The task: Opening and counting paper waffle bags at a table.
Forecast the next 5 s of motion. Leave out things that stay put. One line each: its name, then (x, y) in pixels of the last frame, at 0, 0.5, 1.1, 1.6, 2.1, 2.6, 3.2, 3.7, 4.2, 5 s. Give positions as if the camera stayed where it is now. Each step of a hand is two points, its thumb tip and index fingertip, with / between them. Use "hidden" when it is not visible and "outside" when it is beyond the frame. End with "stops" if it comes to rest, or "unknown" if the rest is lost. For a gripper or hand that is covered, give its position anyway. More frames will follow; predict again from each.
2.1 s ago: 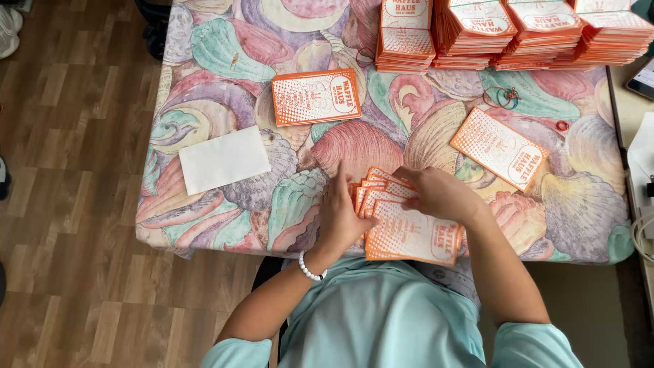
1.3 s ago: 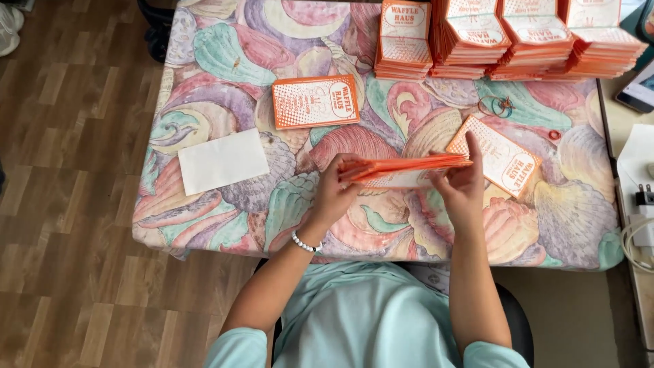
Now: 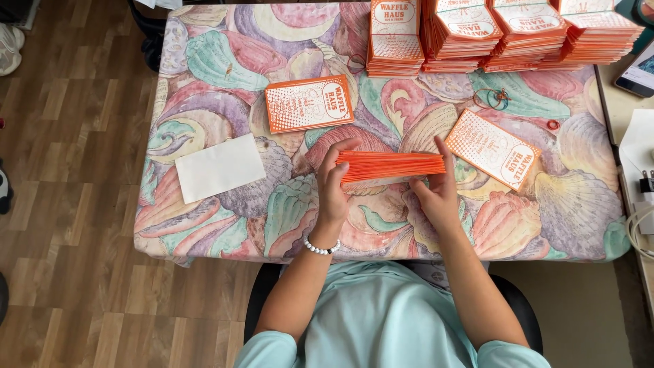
left hand: (347, 158)/(359, 135) (350, 155)/(360, 144) (361, 166)/(357, 144) (385, 212)/(404, 124) (373, 197)/(395, 128) (370, 199)/(395, 130) (370, 201)/(391, 131) (421, 190)/(406, 142) (399, 178)/(383, 144) (387, 182)/(380, 153)
right hand: (412, 182)/(436, 140) (421, 187)/(480, 141) (416, 171)/(418, 164) (426, 171)/(431, 147) (428, 158)/(454, 123) (418, 199)/(400, 133) (391, 166)/(393, 137) (392, 171)/(391, 143) (390, 170)/(391, 141) (398, 205)/(392, 134)

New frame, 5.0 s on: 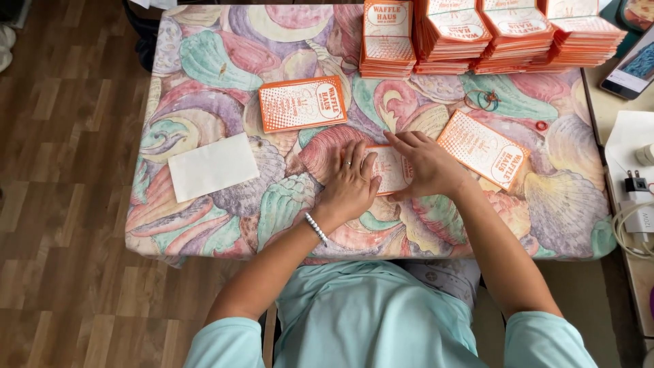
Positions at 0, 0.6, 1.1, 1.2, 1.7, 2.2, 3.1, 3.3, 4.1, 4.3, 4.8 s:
stack of orange waffle bags: (386, 170) (388, 168) (385, 167) (384, 167) (386, 167) (389, 165) (380, 167) (378, 167) (379, 170) (380, 169) (394, 122)
left hand: (380, 181)/(373, 153) (361, 198)/(372, 154) (359, 198)/(372, 154) (360, 197)/(370, 157) (370, 174)/(332, 129) (374, 183)/(347, 146) (379, 175)/(370, 143) (372, 179)/(366, 146) (376, 187)/(369, 153) (365, 206)/(376, 135) (374, 153)/(389, 86)
right hand: (391, 204)/(384, 134) (402, 199)/(383, 132) (378, 176)/(385, 121) (381, 159)/(392, 122) (426, 152)/(444, 137) (422, 152)/(440, 134) (382, 160)/(385, 132) (381, 160)/(387, 132) (401, 198)/(369, 138) (401, 198)/(378, 142) (404, 160)/(393, 91)

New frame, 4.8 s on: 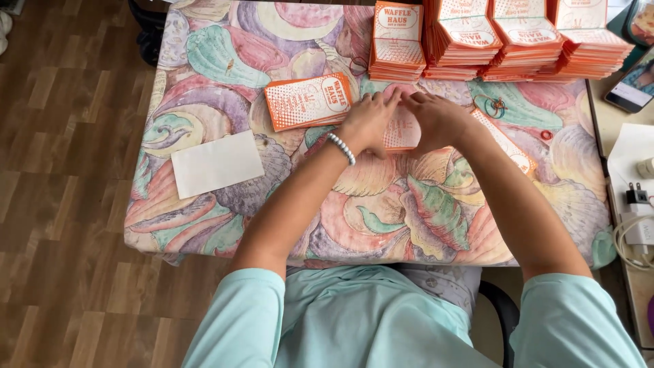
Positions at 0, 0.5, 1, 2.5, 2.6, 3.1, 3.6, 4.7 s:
stack of orange waffle bags: (402, 125) (407, 115) (408, 108) stops
orange and white waffle bag: (504, 145) (504, 145) (504, 145) (484, 143) (484, 147) (470, 220) (390, 231) (390, 231)
orange and white waffle bag: (309, 101) (309, 101) (309, 101) (304, 103) (306, 104) (319, 153) (370, 177) (378, 187)
left hand: (379, 154)/(397, 88) (377, 137)/(403, 73) (377, 133)/(400, 71) (285, 117)/(293, 108) (291, 123)/(298, 119) (299, 126)/(295, 124) (334, 141)/(335, 135) (351, 166)/(349, 167)
right hand: (409, 163)/(401, 93) (429, 145)/(415, 79) (428, 142)/(414, 79) (487, 148)/(511, 128) (494, 145)/(517, 129) (493, 191)/(489, 195) (405, 197)/(415, 136) (513, 183)/(514, 174)

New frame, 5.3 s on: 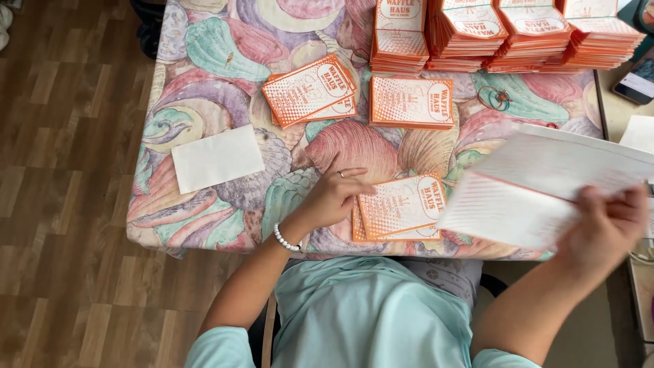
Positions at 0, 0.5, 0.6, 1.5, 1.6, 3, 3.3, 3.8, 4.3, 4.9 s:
orange and white waffle bag: (536, 189) (443, 191) (444, 195) (401, 201) (397, 202) hidden hidden hidden hidden hidden
orange and white waffle bag: (308, 90) (308, 90) (308, 90) (308, 90) (312, 86) (406, 186) (412, 180) (427, 185) (398, 206) hidden
orange and white waffle bag: hidden hidden hidden hidden hidden hidden hidden hidden (334, 134) (386, 180)
left hand: (350, 193)/(375, 194) (383, 178)/(379, 175) (378, 178)/(374, 177) (311, 134)/(314, 116) (300, 127)/(302, 108) (365, 164)/(358, 143) (376, 161)/(371, 156) (368, 164)/(364, 158) (280, 124)/(277, 124) (341, 152)/(339, 150)
right hand: (585, 185)/(613, 187) (492, 179)/(489, 172) (499, 181)/(498, 182) (456, 212)/(426, 210) (452, 213)/(422, 212) (441, 165)/(450, 159) (435, 167)/(446, 167) (463, 173)/(464, 174) (463, 200)/(431, 181) (440, 167)/(445, 176)

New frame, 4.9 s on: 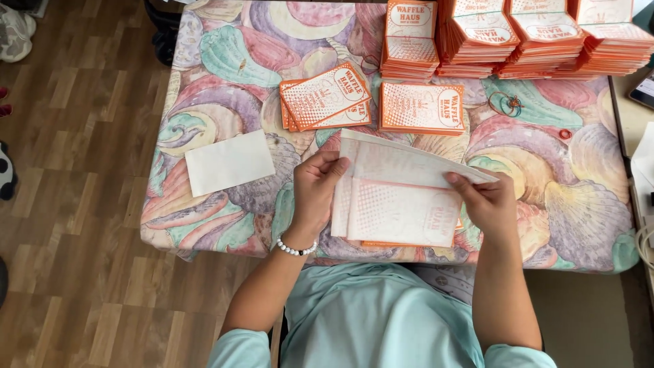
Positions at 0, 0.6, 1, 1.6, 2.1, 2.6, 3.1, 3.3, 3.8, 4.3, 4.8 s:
orange and white waffle bag: (393, 186) (327, 140) (410, 183) (416, 240) (416, 240) (416, 240) (416, 240) (416, 240) (416, 240) hidden hidden
orange and white waffle bag: (414, 194) (412, 218) (411, 241) hidden hidden hidden hidden hidden hidden hidden hidden
orange and white waffle bag: (325, 96) (325, 96) (325, 96) (326, 95) (328, 111) (342, 126) (401, 176) (406, 184) (413, 208) hidden hidden
orange and white waffle bag: hidden hidden hidden hidden hidden hidden hidden hidden (322, 125) (404, 177) (332, 163)
left hand: (349, 158)/(347, 156) (271, 136)/(271, 139) (348, 159)/(345, 162) (307, 127)/(308, 123) (303, 133)/(303, 128) (303, 104)/(297, 103) (343, 157)/(344, 149) (343, 167)/(343, 166) (267, 135)/(270, 137) (344, 163)/(345, 167) (277, 148)/(281, 147)
right hand: (447, 173)/(453, 183) (451, 212)/(430, 198) (436, 183)/(443, 186) (460, 209)/(435, 201) (444, 204)/(438, 188) (444, 171)/(458, 144) (442, 159)/(451, 149) (453, 173)/(456, 178) (454, 203)/(435, 198) (435, 181)/(443, 183) (452, 203)/(456, 194)

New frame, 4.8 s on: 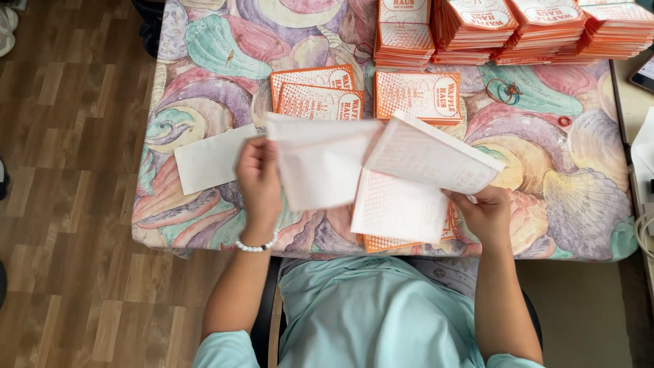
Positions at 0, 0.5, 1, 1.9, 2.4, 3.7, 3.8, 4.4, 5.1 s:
orange and white waffle bag: (319, 160) (404, 227) (396, 244) stops
orange and white waffle bag: (419, 179) (417, 199) (417, 199) (417, 199) hidden hidden hidden hidden hidden
orange and white waffle bag: (320, 104) (320, 104) (320, 110) (346, 145) (400, 192) (453, 190) (441, 195) (453, 187) (424, 212)
left hand: (267, 142)/(272, 141) (358, 187)/(368, 193) (306, 137)/(309, 122) (329, 149)/(317, 135) (355, 169)/(334, 125) (389, 179)/(391, 172) (384, 178)/(379, 187) (392, 177)/(396, 175) (339, 162)/(348, 154)
right hand: (449, 194)/(453, 185) (453, 205)/(432, 195) (456, 193)/(448, 187) (444, 172)/(451, 150) (439, 177)/(443, 175) (502, 189)/(529, 145) (491, 188)/(512, 140) (509, 186)/(537, 141) (471, 198)/(511, 141)

